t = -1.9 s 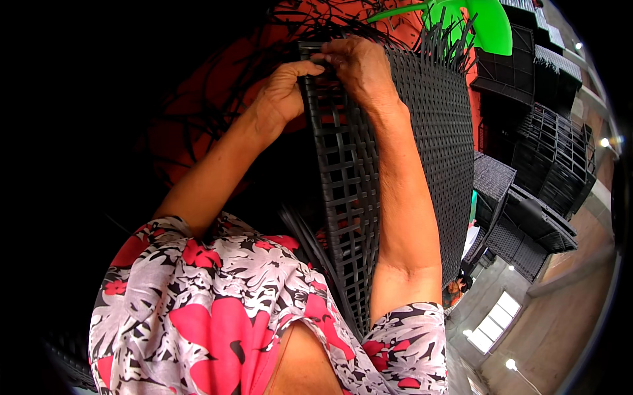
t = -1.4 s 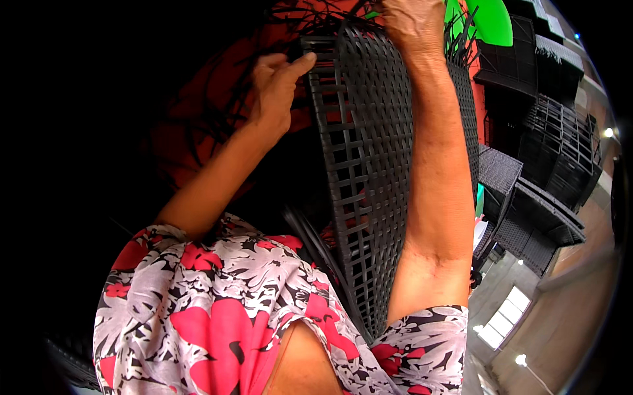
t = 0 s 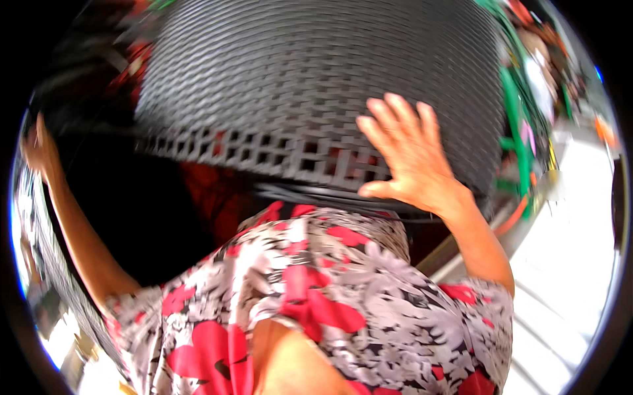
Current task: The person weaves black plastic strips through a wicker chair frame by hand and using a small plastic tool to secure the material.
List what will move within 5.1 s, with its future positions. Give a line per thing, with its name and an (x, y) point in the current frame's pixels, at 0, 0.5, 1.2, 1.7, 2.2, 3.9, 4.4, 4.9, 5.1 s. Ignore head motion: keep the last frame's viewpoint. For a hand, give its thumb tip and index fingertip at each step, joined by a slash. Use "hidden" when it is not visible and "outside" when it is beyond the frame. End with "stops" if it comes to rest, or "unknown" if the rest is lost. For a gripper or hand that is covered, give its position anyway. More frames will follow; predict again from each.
black woven wicker chair frame: (321, 84) (327, 107) (311, 117) (312, 112) (300, 103) (296, 71) (300, 60) (313, 53) (324, 50)
left hand: (44, 121)/(40, 134) (128, 137)/(133, 140) (116, 143)/(121, 138) (114, 142)/(116, 147) (115, 142)/(115, 147) (121, 132)/(123, 135) (115, 132)/(124, 136) (116, 134)/(112, 144) (104, 119)/(104, 119)
right hand: (362, 190)/(368, 118) (365, 210)/(371, 170) (429, 194)/(439, 153) (426, 175)/(423, 147) (379, 170)/(375, 131) (171, 132)/(156, 109) (479, 77)/(505, 70) (484, 132)/(450, 110) (491, 109)/(454, 88)

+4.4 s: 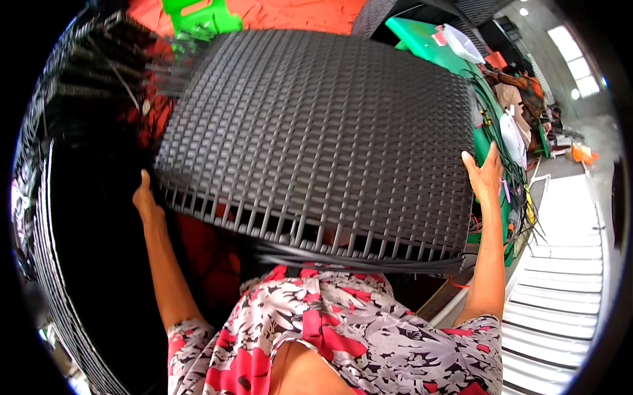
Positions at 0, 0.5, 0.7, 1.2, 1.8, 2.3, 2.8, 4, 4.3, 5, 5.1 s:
black woven wicker chair frame: (316, 143) (314, 131) (318, 117) (312, 80) (313, 109) (283, 128) (294, 130) (320, 143) (324, 142) (317, 145) (315, 147)
left hand: (143, 171)/(150, 178) (142, 173)/(137, 181) (133, 155)/(133, 154) (111, 109)/(116, 105) (108, 161)/(109, 151) (100, 221)/(95, 209) (111, 220)/(112, 219) (415, 235)/(403, 236) (412, 235)/(407, 237) (412, 240)/(407, 244) (406, 238)/(402, 241)
right hand: (462, 148)/(486, 137) (470, 197)/(439, 183) (474, 175)/(442, 162) (450, 131)/(423, 121) (453, 139)/(439, 133) (439, 143)/(423, 139) (449, 186)/(434, 175) (413, 244)/(427, 225) (412, 248)/(426, 232) (404, 256)/(417, 250) (403, 257)/(414, 250)

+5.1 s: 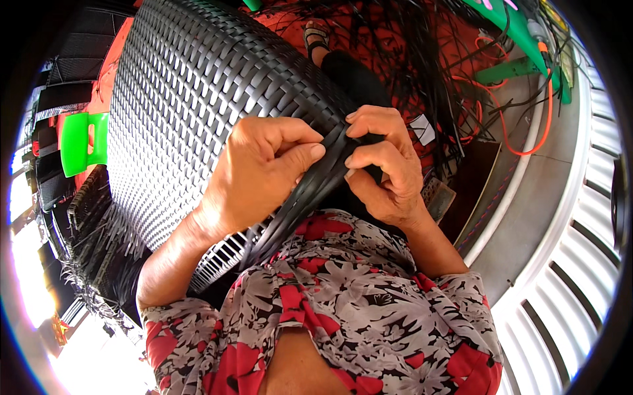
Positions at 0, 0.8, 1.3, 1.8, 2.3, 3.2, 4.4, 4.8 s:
black woven wicker chair frame: (203, 123) (206, 133) (217, 140) (217, 140) (217, 140) (222, 157) (229, 162) (232, 151)
left hand: (317, 149)/(318, 154) (318, 183)/(309, 179) (302, 221)/(293, 224) (253, 258)/(250, 246) (249, 161)/(221, 131) (313, 140)/(272, 99) (277, 229)/(273, 221) (253, 214)/(265, 206)
right hand: (353, 167)/(345, 156) (353, 163)/(346, 160) (368, 172)/(358, 165) (271, 244)/(254, 230) (395, 159)/(392, 146) (340, 125)/(333, 76) (234, 163)/(201, 136) (233, 158)/(212, 131)

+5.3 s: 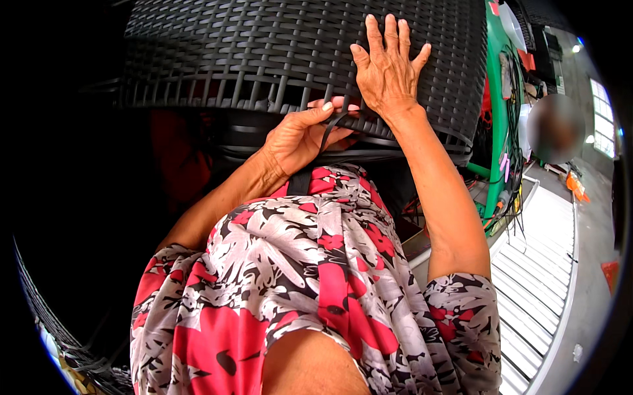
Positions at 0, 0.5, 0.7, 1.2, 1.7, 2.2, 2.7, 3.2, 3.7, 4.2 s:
black woven wicker chair frame: (307, 49) (306, 42) (305, 45) (315, 39) (320, 16) (315, 1) (300, 7) outside (319, 22) (348, 24)
left hand: (327, 103)/(337, 101) (338, 125)/(344, 103) (346, 121)/(358, 114) (313, 106)/(329, 101) (346, 82)/(357, 88) (344, 78)/(348, 89) (340, 107)/(345, 95) (363, 95)/(366, 94) (296, 86)/(302, 88) (280, 121)/(289, 143)
right hand: (351, 45)/(369, 15) (264, 52)/(278, 4) (253, 64)/(254, 23) (270, 27)/outside (225, 27)/outside (224, 16)/outside (154, 74)/(157, 37) (140, 60)/(132, 28) (459, 95)/(456, 86) (439, 165)/(453, 151)

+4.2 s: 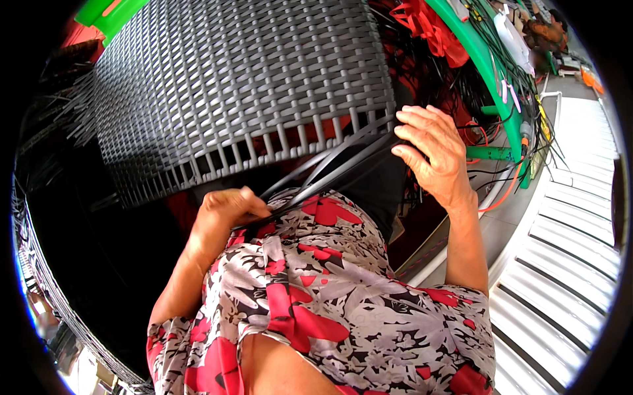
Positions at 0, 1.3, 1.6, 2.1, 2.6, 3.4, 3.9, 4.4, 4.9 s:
black woven wicker chair frame: (237, 84) (265, 66) (272, 51) (285, 29) (288, 23) (249, 53) (239, 74) stops
long black plastic weaving strip: hidden hidden hidden hidden hidden (371, 104) (355, 119) (497, 118) (430, 156)
left hand: (239, 182)/(256, 193) (343, 119)/(332, 124) (340, 123)/(345, 116) (390, 107)/(379, 110) (386, 104)/(380, 102) (344, 106)/(337, 107) (217, 182)/(211, 194) (281, 117)/(268, 126) (357, 180)/(354, 179)
right hand: (396, 149)/(403, 129) (365, 161)/(417, 124) (363, 126)/(384, 103) (368, 126)/(393, 85) (384, 144)/(403, 95) (397, 140)/(402, 110) (235, 191)/(216, 119) (572, 82)/(572, 61) (463, 155)/(469, 139)

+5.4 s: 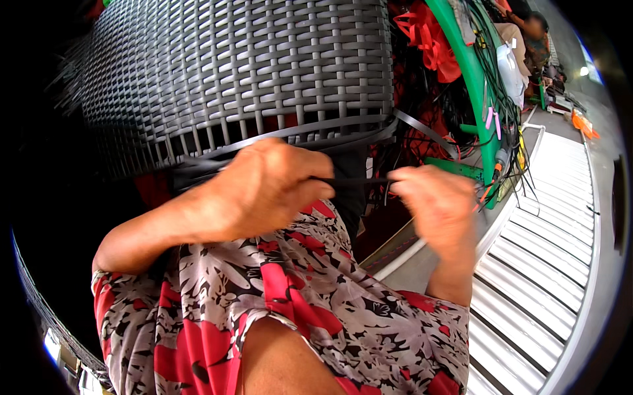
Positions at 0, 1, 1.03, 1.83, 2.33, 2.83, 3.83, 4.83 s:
long black plastic weaving strip: (371, 182) (435, 125) (434, 125) (394, 119) (395, 123) (382, 147) (400, 135) (383, 165)
left hand: (317, 192)/(313, 186) (326, 101)/(340, 89) (329, 109)/(341, 95) (343, 130)/(345, 120) (357, 130)/(351, 119) (336, 141)/(335, 131) (328, 142)/(335, 125) (320, 148)/(324, 139)
right hand: (398, 186)/(399, 178) (443, 147)/(445, 138) (442, 145)/(444, 136) (419, 123)/(416, 118) (422, 128)/(420, 122) (402, 169)/(404, 161) (429, 150)/(431, 141) (412, 178)/(419, 171)

